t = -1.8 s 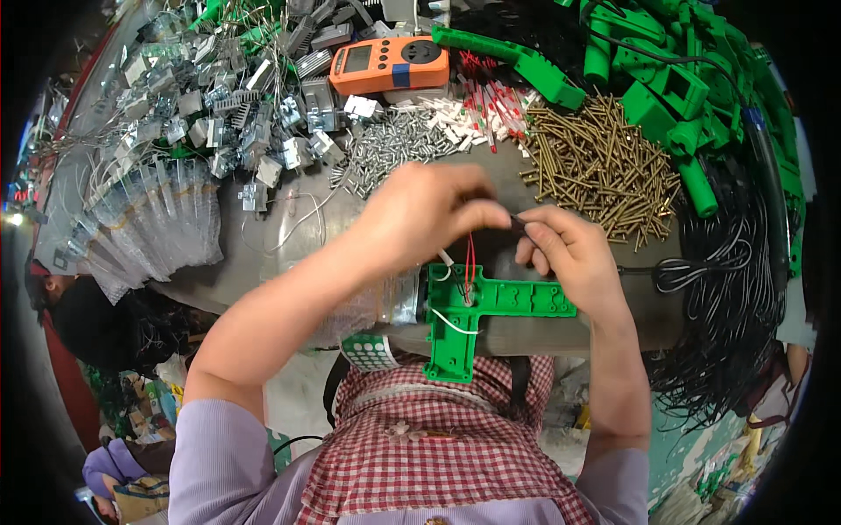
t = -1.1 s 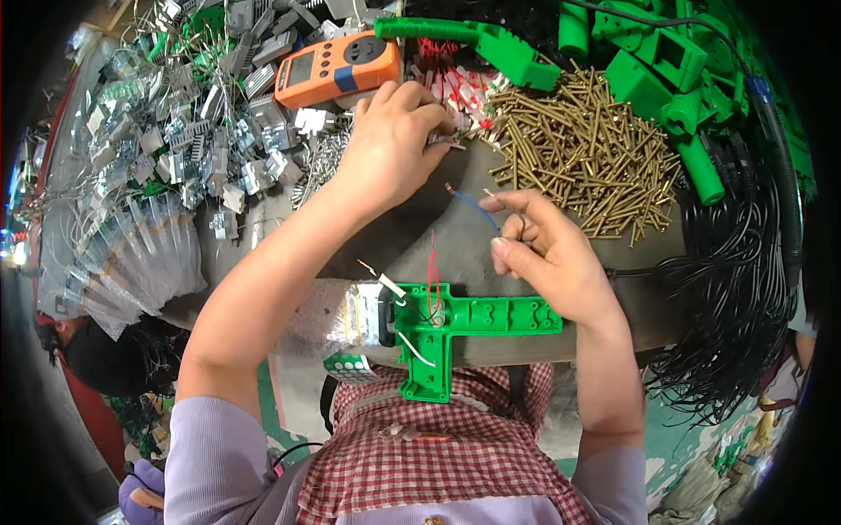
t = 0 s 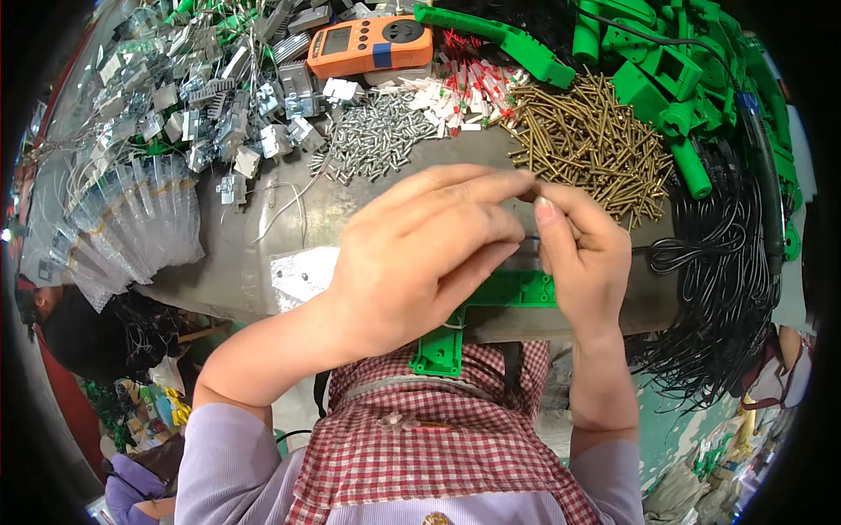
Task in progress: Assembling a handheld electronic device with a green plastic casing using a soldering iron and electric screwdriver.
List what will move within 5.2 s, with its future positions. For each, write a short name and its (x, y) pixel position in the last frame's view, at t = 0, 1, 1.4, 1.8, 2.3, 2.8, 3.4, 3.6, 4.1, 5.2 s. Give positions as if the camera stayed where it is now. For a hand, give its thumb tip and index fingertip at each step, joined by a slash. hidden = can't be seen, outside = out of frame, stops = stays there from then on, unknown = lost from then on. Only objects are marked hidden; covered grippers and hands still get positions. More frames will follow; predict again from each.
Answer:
green plastic casing with wires and metal plate: (453, 315) (453, 315) (453, 315) (453, 315) (453, 315) (453, 315) (453, 315) (453, 315) (453, 315) (441, 297)
black power cord with blue and brown leads: (649, 251) (647, 258) (646, 259) (650, 264) (652, 265) (658, 269) (659, 273) (659, 276) (661, 295) (592, 278)
small white insulating sleeve: hidden (453, 216) (466, 224) (469, 223) (513, 225) (532, 226) (535, 236) (537, 229) hidden hidden
left hand: (494, 241)/(507, 224) (473, 231)/(469, 217) (469, 233)/(465, 210) (469, 239)/(475, 198) (479, 226)/(481, 208) (496, 203)/(493, 184) (465, 206)/(474, 197) (495, 232)/(497, 217) (485, 242)/(478, 229) (409, 281)/(417, 267)
right hand: (532, 208)/(523, 194) (506, 242)/(505, 226) (500, 251)/(502, 238) (512, 246)/(515, 206) (521, 247)/(511, 217) (523, 237)/(528, 241) (529, 251)/(533, 253) (530, 241)/(533, 246) (535, 235)/(530, 232) (439, 282)/(448, 271)

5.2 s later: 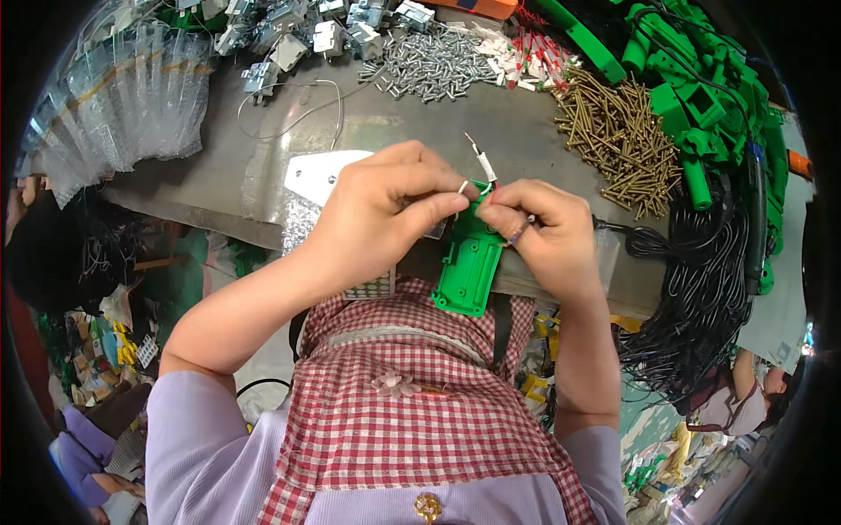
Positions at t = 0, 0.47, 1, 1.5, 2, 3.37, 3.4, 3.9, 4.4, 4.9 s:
green plastic casing with wires and metal plate: (478, 230) (476, 238) (479, 233) (482, 231) (457, 230) (456, 231) (457, 231) (456, 229) (521, 232) (458, 220)
black power cord with blue and brown leads: (628, 235) (623, 233) (634, 239) (637, 242) (622, 241) (615, 235) (615, 235) (611, 232) (625, 224) (650, 231)
left hand: (451, 206)/(462, 193) (469, 184)/(473, 174) (479, 196)/(484, 173) (455, 207)/(468, 194) (453, 181)/(456, 155) (452, 169)/(451, 159) (454, 173)/(452, 162) (447, 163)/(443, 143) (490, 250)/(494, 218) (496, 246)/(514, 229)
right hand: (481, 214)/(488, 205) (472, 201)/(479, 199) (500, 200)/(509, 191) (505, 189)/(504, 182) (484, 187)/(478, 184) (476, 172)/(478, 160) (478, 171)/(481, 157) (479, 151)/(475, 142) (493, 137)/(479, 150) (565, 146)/(556, 137)

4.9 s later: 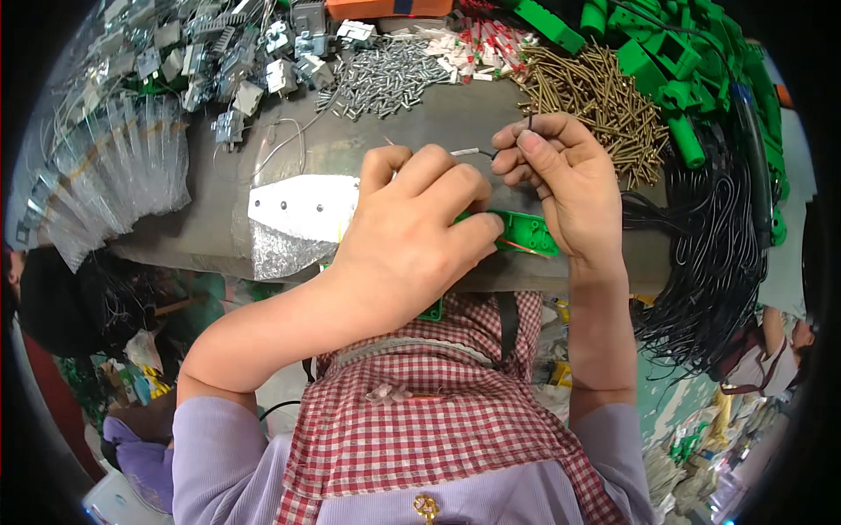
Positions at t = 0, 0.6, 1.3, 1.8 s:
left hand: (472, 250)/(485, 231) (431, 173)/(424, 156) (402, 169)/(437, 157) (428, 173)/(433, 149)
right hand: (525, 135)/(517, 127) (452, 187)/(448, 173) (451, 196)/(445, 193) (465, 179)/(462, 174)

